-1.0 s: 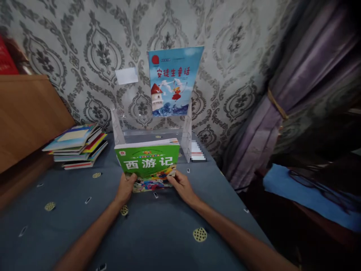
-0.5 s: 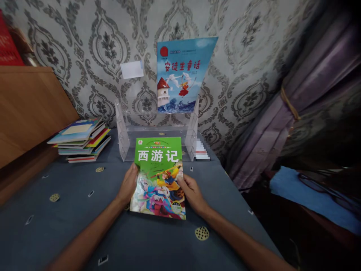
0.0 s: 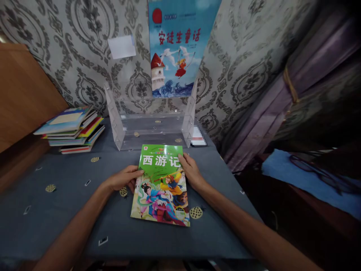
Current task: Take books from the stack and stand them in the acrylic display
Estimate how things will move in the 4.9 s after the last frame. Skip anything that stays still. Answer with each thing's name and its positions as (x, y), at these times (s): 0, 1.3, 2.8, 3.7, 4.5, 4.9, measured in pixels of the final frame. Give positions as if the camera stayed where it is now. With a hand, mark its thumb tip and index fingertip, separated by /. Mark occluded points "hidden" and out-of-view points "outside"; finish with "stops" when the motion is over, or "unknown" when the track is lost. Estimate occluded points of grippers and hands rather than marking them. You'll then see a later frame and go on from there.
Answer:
green Journey to the West book: (161, 181) (159, 180) (140, 180) (143, 181) (141, 180) (142, 184)
left hand: (147, 172)/(145, 176) (145, 161)/(147, 155) (166, 176)/(162, 170) (166, 173)/(161, 173) (166, 176)/(161, 169) (139, 170)/(138, 161)
right hand: (177, 154)/(173, 157) (158, 165)/(154, 156) (178, 154)/(169, 156) (183, 153)/(172, 156) (170, 165)/(169, 168) (161, 170)/(162, 168)

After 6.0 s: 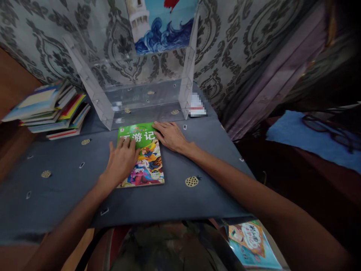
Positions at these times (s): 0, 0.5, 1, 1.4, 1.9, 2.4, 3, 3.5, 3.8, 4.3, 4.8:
left hand: (141, 150)/(137, 143) (152, 183)/(156, 169) (152, 183)/(156, 170) (152, 182)/(156, 170) (151, 181)/(156, 169) (153, 184)/(156, 170) (155, 168)/(159, 157) (158, 136)/(159, 128) (153, 168)/(153, 151) (131, 153)/(129, 141) (124, 141)/(122, 132)
right hand: (154, 132)/(151, 128) (155, 136)/(151, 131) (162, 159)/(153, 158) (164, 161)/(155, 164) (165, 163)/(156, 167) (163, 182)/(158, 184) (162, 193)/(158, 192) (163, 194)/(157, 193) (163, 193)/(157, 193) (141, 154)/(139, 146) (147, 150)/(147, 136)

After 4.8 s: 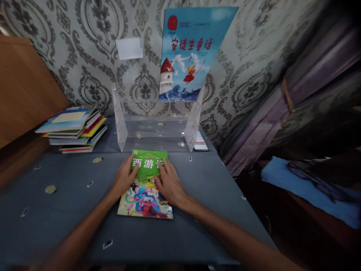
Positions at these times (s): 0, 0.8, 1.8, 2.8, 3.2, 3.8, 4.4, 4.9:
green Journey to the West book: (148, 181) (161, 162) (170, 153) (169, 147) (167, 147) (165, 147) (167, 146) (180, 112)
left hand: (137, 164)/(135, 154) (134, 140)/(134, 140) (145, 129)/(152, 132) unknown
right hand: (156, 175)/(157, 162) (189, 136)/(174, 141) (197, 127)/(185, 138) (186, 125)/(184, 138) (183, 143)/(181, 135) (182, 146)/(176, 140) (185, 144)/(179, 135) (201, 113)/(197, 102)

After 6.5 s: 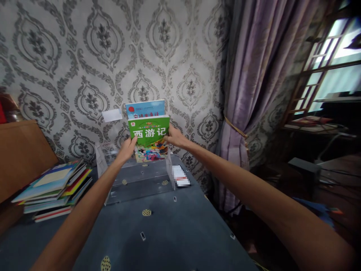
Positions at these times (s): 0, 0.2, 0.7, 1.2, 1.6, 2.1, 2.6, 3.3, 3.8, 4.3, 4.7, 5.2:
right hand: (163, 137)/(161, 129) (164, 138)/(161, 131) (164, 136)/(163, 135) (164, 135)/(162, 134) (165, 135)/(163, 134) (166, 136)/(164, 134) (170, 144)/(168, 140) (165, 133)/(162, 135) (165, 134)/(163, 134) (166, 135)/(164, 135) (166, 137)/(165, 136) (167, 148)/(164, 147)

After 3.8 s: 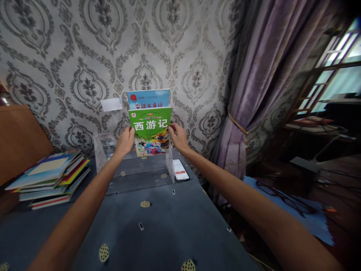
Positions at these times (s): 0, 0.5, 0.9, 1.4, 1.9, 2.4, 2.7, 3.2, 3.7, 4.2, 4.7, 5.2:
right hand: (168, 127)/(166, 127) (169, 128)/(167, 127) (170, 129)/(168, 128) (170, 141)/(167, 140) (171, 136)/(170, 133) (168, 126)/(166, 123) (168, 123)/(166, 121) (168, 123)/(166, 123) (167, 124)/(165, 124) (169, 126)/(167, 126) (169, 127)/(168, 127) (170, 129)/(169, 127)

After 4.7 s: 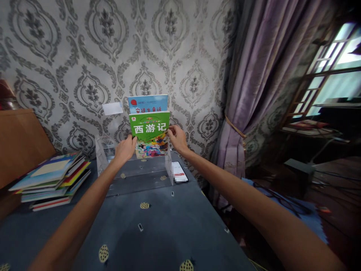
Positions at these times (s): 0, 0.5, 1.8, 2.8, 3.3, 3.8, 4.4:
blue book with cream panel: (45, 172) (45, 172) (45, 172) (45, 172) (45, 175) (48, 192) (68, 246)
left hand: (135, 138)/(133, 141) (135, 139)/(133, 141) (133, 148)/(131, 144) (58, 177)/(58, 171) (53, 184)/(59, 177) (62, 205)/(66, 199) (94, 243)/(93, 244)
right hand: (168, 130)/(166, 130) (169, 132)/(168, 130) (167, 145)/(166, 143) (157, 198)/(154, 199) stops

